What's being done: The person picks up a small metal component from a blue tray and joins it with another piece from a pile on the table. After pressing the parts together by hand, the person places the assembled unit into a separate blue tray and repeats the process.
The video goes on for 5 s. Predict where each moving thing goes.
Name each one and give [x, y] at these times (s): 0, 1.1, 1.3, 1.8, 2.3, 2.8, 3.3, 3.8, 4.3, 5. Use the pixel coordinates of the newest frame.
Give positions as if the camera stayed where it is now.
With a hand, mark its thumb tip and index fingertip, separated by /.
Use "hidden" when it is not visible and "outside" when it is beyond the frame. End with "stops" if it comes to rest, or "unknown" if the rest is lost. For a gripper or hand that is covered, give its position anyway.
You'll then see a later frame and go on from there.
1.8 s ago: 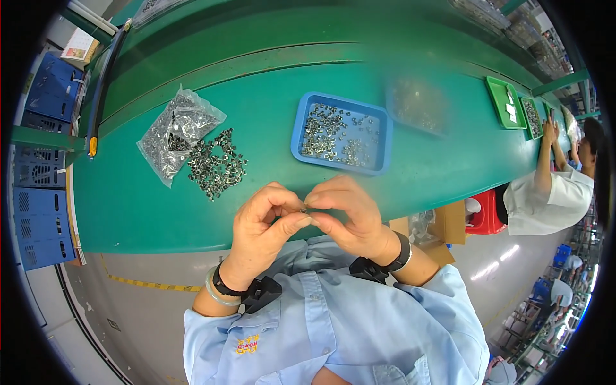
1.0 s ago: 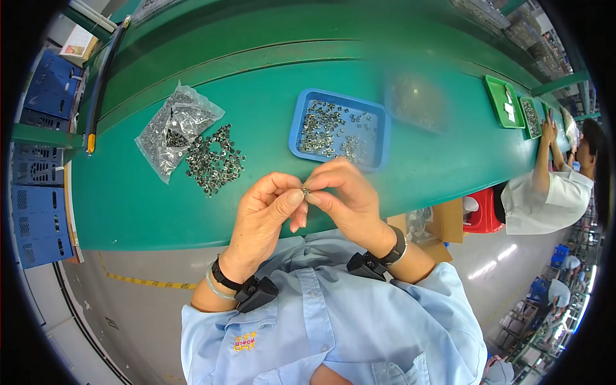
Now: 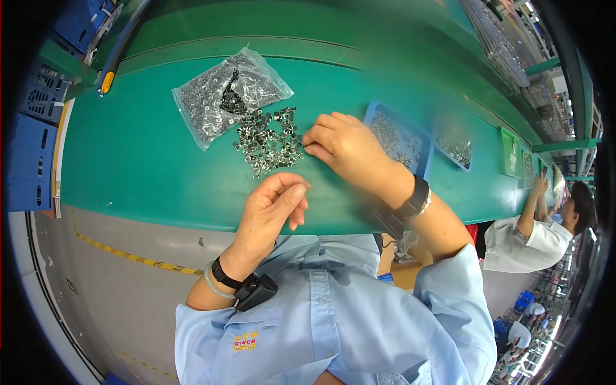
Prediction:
small metal component: hidden [360, 187] [358, 187] [363, 189] [371, 191] [372, 191] [376, 190] [377, 190] [380, 198] [376, 199]
left hand: [302, 188]/[309, 190] [349, 181]/[359, 184] [351, 184]/[359, 186] [357, 185]/[360, 188] [365, 187]/[367, 191] [368, 187]/[368, 192] [374, 186]/[376, 191] [372, 189]/[375, 193] [370, 192]/[375, 195] [371, 192]/[369, 198]
right hand: [315, 151]/[313, 142] [364, 195]/[372, 183] [362, 197]/[369, 186] [365, 195]/[373, 189] [368, 195]/[377, 189] [369, 197]/[378, 190] [374, 196]/[383, 189] [374, 197]/[382, 190] [379, 204]/[387, 197] [376, 204]/[381, 198]

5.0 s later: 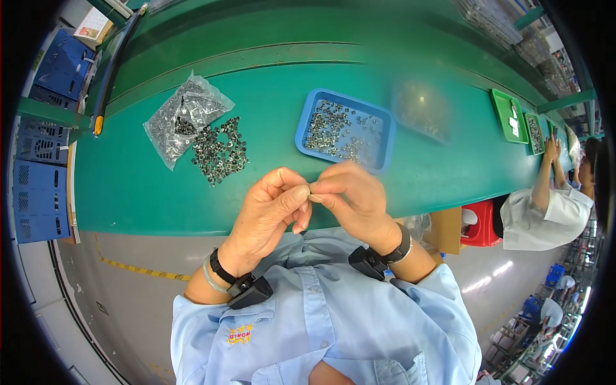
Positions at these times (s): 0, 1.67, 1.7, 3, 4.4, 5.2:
small metal component: hidden hidden hidden [288, 175] [300, 173] [305, 177]
left hand: [297, 186]/[302, 193] [252, 189]/[261, 183] [249, 189]/[258, 183] [275, 173]/[289, 178] [286, 171]/[293, 173] [293, 172]/[301, 174]
right hand: [314, 198]/[316, 191] [275, 135]/[272, 126] [264, 138]/[262, 128] [298, 180]/[298, 172] [305, 180]/[307, 173] [309, 183]/[313, 175]

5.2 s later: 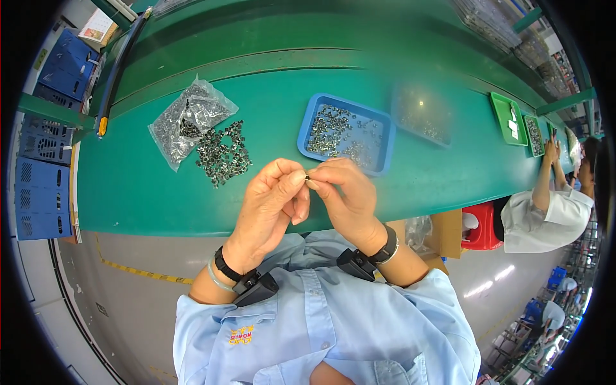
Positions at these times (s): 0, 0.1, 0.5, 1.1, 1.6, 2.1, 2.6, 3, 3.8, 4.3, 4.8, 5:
small metal component: hidden hidden hidden hidden hidden hidden hidden hidden hidden [269, 179] [299, 178] [301, 178]
left hand: [296, 172]/[303, 175] [297, 172]/[302, 174] [296, 171]/[301, 175] [291, 179]/[302, 182] [293, 177]/[300, 181] [299, 180]/[307, 180] [299, 177]/[308, 176] [301, 174]/[306, 178] [249, 197]/[256, 197] [261, 180]/[271, 176] [294, 185]/[296, 178] [295, 184]/[297, 177]
right hand: [311, 184]/[315, 176] [311, 184]/[314, 177] [309, 183]/[313, 174] [310, 191]/[313, 183] [309, 190]/[311, 181] [313, 187]/[317, 179] [316, 184]/[316, 177] [314, 184]/[315, 176] [264, 166]/[261, 153] [278, 183]/[272, 175] [307, 182]/[304, 171] [309, 183]/[306, 172]

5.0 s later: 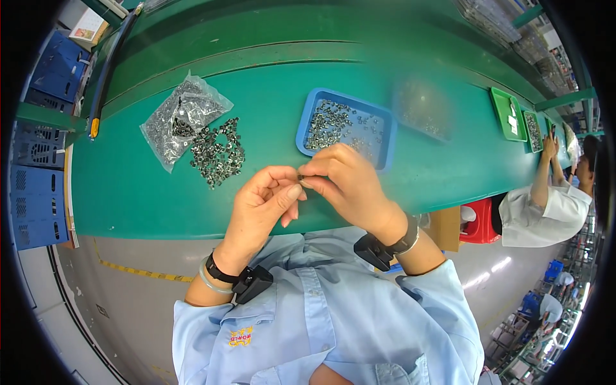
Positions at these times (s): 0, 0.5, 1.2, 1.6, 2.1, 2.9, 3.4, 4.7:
small metal component: [300, 178] [295, 182] [301, 187] [309, 187] [312, 188] [313, 187] [316, 189] [320, 198]
left hand: [294, 185]/[296, 177] [284, 180]/[294, 181] [290, 185]/[295, 188] [296, 180]/[304, 186] [299, 179]/[305, 186] [301, 182]/[306, 186] [304, 183]/[310, 188] [307, 193]/[315, 194]
right hand: [308, 183]/[306, 172] [303, 190]/[303, 180] [306, 197]/[308, 189] [314, 193]/[316, 185] unknown

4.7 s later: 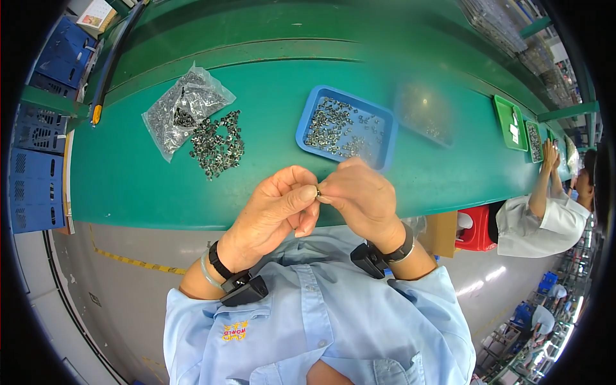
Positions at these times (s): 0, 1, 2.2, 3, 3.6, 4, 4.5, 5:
small metal component: hidden hidden [252, 172] [290, 176] [292, 180] [297, 184] [303, 181] [299, 189]
left hand: [305, 187]/[313, 189] [312, 184]/[320, 192] [238, 178]/[249, 175] [277, 173]/[292, 179] [283, 175]/[288, 178] [286, 176]/[291, 183] [289, 174]/[297, 180] [282, 181]/[295, 180]
right hand: [319, 199]/[323, 189] [325, 194]/[328, 187] [260, 176]/[255, 164] [298, 183]/[299, 173] [296, 186]/[298, 177] [301, 189]/[303, 182] [307, 188]/[311, 180] [302, 193]/[308, 185]

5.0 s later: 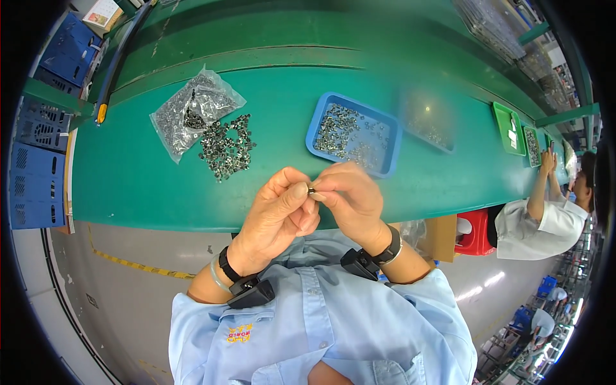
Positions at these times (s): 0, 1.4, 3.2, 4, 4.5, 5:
small metal component: [311, 191] [312, 187] [316, 181] stops

